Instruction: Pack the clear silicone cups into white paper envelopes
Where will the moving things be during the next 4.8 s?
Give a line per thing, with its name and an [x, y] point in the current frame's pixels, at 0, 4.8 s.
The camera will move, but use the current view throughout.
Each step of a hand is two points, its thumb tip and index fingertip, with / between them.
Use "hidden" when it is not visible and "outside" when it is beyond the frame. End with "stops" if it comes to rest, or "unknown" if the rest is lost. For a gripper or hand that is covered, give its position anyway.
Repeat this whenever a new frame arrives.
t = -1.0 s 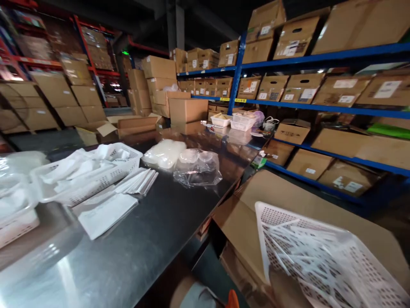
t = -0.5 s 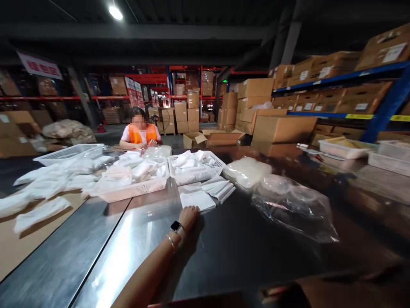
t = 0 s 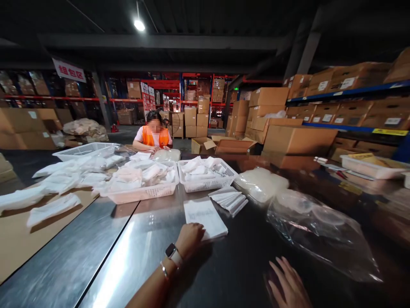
stack of white paper envelopes: [205, 219] [191, 219]
right hand: [268, 275]/[264, 255] outside/[267, 302]

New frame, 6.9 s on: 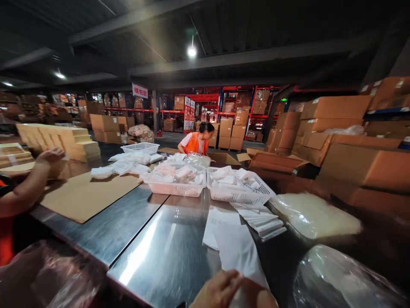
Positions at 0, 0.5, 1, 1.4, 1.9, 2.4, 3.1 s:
white paper envelope: [241, 257] [227, 255] [227, 259] [226, 256] [226, 256] [224, 255] [225, 261]
left hand: [229, 291]/[242, 272] [210, 279]/[206, 260] [209, 274]/[207, 255] [208, 272]/[205, 250] [209, 273]/[203, 248] [207, 271]/[198, 246] [205, 280]/[201, 254]

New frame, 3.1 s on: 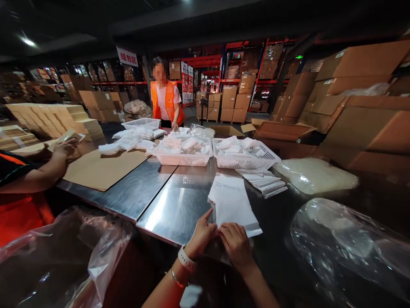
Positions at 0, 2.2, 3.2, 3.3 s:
white paper envelope: [236, 213] [229, 235] [233, 236] [234, 235]
right hand: [223, 229]/[218, 231] [249, 248]/[241, 249] [247, 232]/[245, 242] [249, 232]/[247, 243]

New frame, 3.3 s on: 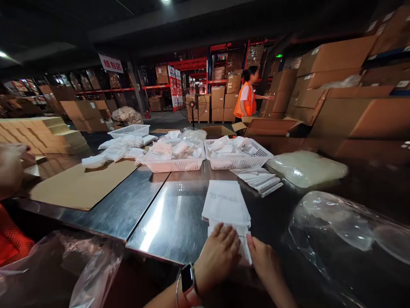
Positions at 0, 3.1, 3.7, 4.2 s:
clear plastic bag: [350, 245] hidden hidden [390, 250]
white paper envelope: hidden [220, 193] [222, 195] [228, 206]
left hand: [234, 250]/[236, 235] [218, 198]/[217, 195] [213, 193]/[214, 196] [214, 211]/[217, 210]

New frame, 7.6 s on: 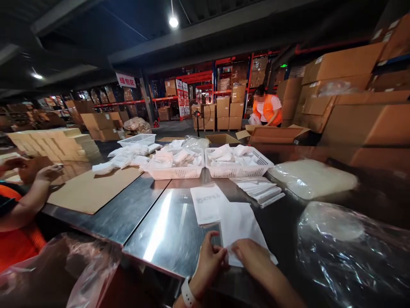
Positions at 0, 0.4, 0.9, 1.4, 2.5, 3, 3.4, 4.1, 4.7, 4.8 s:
clear plastic bag: [352, 255] [352, 255] [352, 255] [352, 255] [352, 255] [352, 255] [352, 255] [352, 255] [385, 283] [375, 294]
white paper envelope: [242, 231] [245, 233] [241, 238] [243, 265] [245, 268] [244, 258] [245, 258] [240, 246] [229, 231] [229, 230]
left hand: [229, 245]/[219, 234] [229, 249]/[219, 230] [226, 249]/[214, 227] [222, 261]/[218, 243] [230, 294]/[246, 292] [222, 244]/[225, 257] [212, 244]/[216, 246] [246, 262]/[244, 236] [227, 244]/[232, 231] [221, 241]/[228, 227]
right hand: [233, 245]/[232, 248] [233, 252]/[226, 256] outside/[339, 305] unknown

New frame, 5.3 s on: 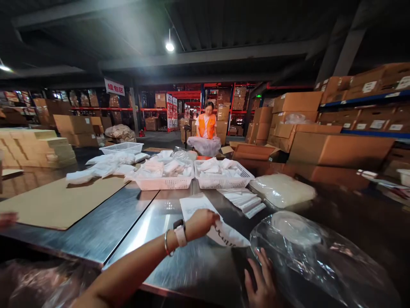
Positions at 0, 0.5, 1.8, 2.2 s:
clear plastic bag: [317, 257] [312, 252] [288, 229] [291, 232]
clear silicone cup: [295, 228] [295, 228] [274, 207] [267, 236]
right hand: [246, 271]/[245, 257] [251, 274]/[248, 264] [269, 210]/[271, 209] [279, 247]/[269, 244]

